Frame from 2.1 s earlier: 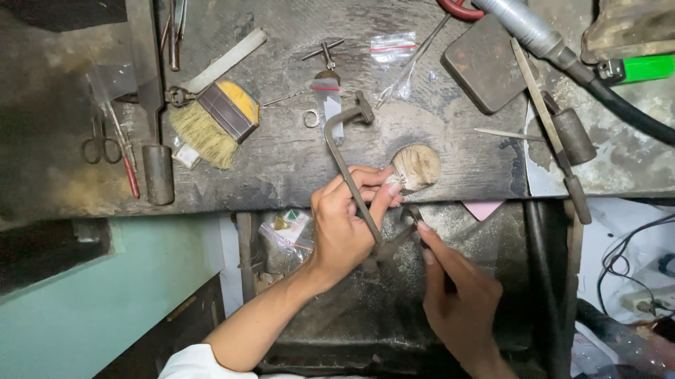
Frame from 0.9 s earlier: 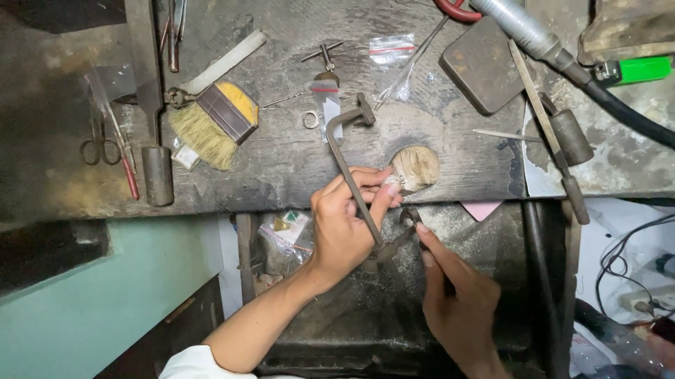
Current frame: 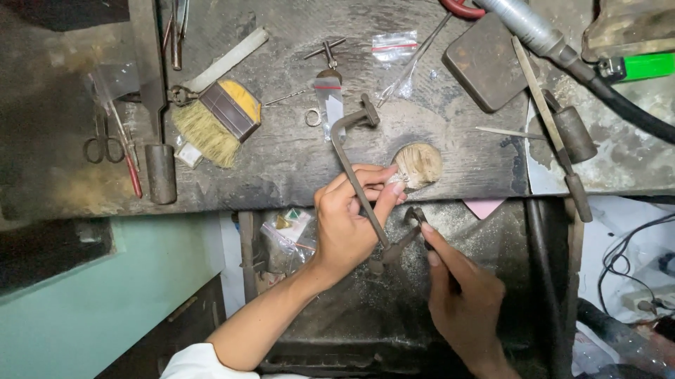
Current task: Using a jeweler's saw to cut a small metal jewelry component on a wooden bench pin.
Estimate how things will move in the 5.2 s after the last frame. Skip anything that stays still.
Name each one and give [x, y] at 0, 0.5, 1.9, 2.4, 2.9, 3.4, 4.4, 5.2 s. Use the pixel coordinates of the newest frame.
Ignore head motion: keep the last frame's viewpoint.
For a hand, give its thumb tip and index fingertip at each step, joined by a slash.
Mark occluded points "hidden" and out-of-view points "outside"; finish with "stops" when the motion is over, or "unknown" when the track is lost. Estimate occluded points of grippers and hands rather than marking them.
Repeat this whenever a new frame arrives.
right hand: [434, 253]/[427, 230] [438, 263]/[431, 237] [434, 256]/[425, 231] [436, 255]/[429, 228] [437, 262]/[431, 237] [434, 251]/[426, 228] [438, 268]/[432, 240] [436, 255]/[431, 229]

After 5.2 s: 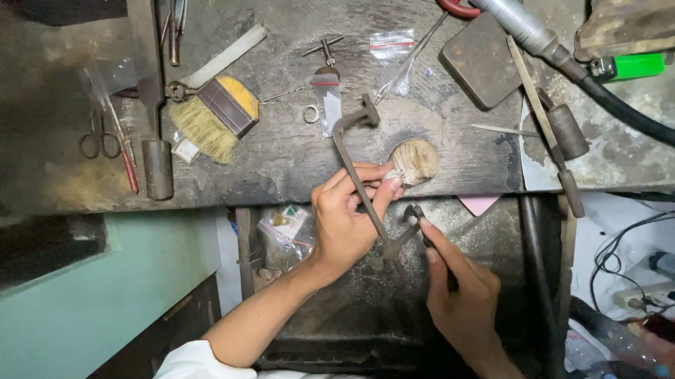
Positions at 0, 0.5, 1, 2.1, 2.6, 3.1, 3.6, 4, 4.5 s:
jeweler's saw: [360, 187] [415, 191] [428, 182] [486, 170] [497, 168] [557, 173] [569, 196] [548, 187] [488, 178]
silver ring with setting: [394, 175] [393, 177] [393, 176] [388, 173] [382, 175] [371, 178] stops
white wax stick: [227, 57] [227, 57] [227, 57] [227, 57] [227, 57] [227, 57] [227, 57] [233, 50] [312, 157]
left hand: [398, 182]/[391, 169] [397, 184]/[393, 172] [397, 184]/[394, 172] [387, 184]/[385, 165] [385, 185]/[378, 182] [380, 253]/[336, 277] [261, 140]/[259, 118] [223, 62]/[214, 46] [285, 172]/[308, 148]
right hand: [433, 251]/[428, 225] [448, 270]/[440, 244] [443, 256]/[437, 238] [461, 255]/[453, 255] [452, 272]/[456, 225] [477, 298]/[488, 241] [469, 302]/[491, 258] [465, 292]/[487, 248] [436, 281]/[455, 242]

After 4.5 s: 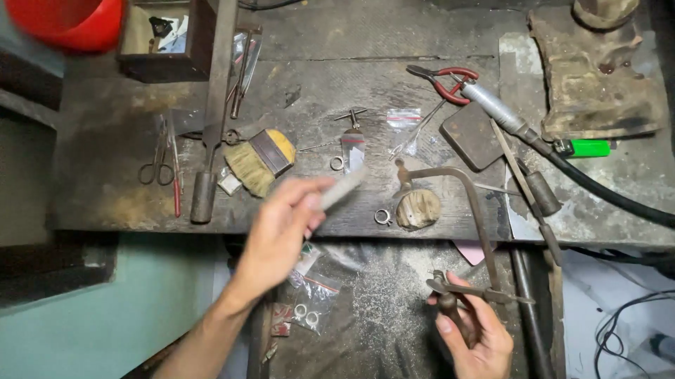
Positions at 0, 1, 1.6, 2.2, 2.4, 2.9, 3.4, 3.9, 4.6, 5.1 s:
jeweler's saw: [479, 223] [514, 214] [515, 216] [491, 219] [484, 219] [436, 217] [450, 214] [450, 206] [454, 221] [430, 201]
silver ring with setting: [382, 217] [382, 217] [393, 207] [400, 210] [401, 216] stops
white wax stick: [335, 193] [311, 131] [321, 152] stops
left hand: [314, 202]/[333, 185] [312, 144]/[300, 108] [400, 218]/[401, 200] [397, 217]/[402, 203] [398, 222]/[401, 209] [402, 223]/[403, 208] [401, 222]/[401, 213] [399, 220]/[403, 215] stops
right hand: [436, 316]/[452, 280] [459, 298]/[479, 272] [464, 297]/[478, 267] [456, 296]/[469, 265] [451, 299]/[466, 266] [426, 305]/[437, 275] [429, 300]/[432, 279] [436, 296]/[433, 267] [431, 306]/[437, 280] [426, 287]/[431, 266]

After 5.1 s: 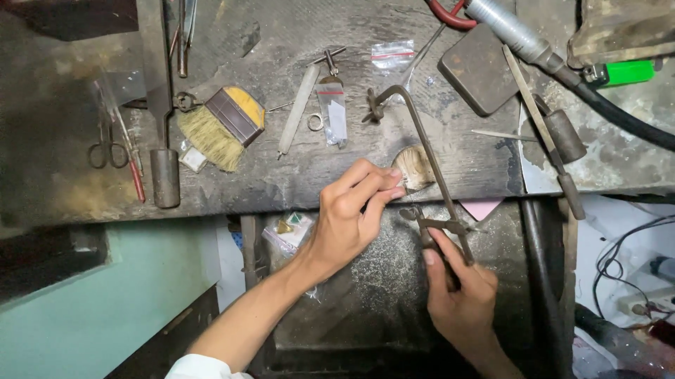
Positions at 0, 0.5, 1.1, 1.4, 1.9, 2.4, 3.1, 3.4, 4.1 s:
jeweler's saw: [431, 158] [387, 206] [369, 199] [377, 205] [359, 180] [377, 220] [375, 216] [373, 222] [371, 205]
left hand: [396, 187]/[400, 187] [383, 189]/[398, 175] [400, 190]/[399, 176] [394, 194]/[402, 175] [401, 192]/[400, 176] stops
right hand: [429, 255]/[434, 232] [433, 277]/[435, 254] [432, 259]/[429, 238] [442, 265]/[436, 246] [431, 242]/[424, 221] [446, 285]/[439, 260] [445, 281]/[439, 258] [450, 279]/[440, 259] [443, 267]/[435, 243]

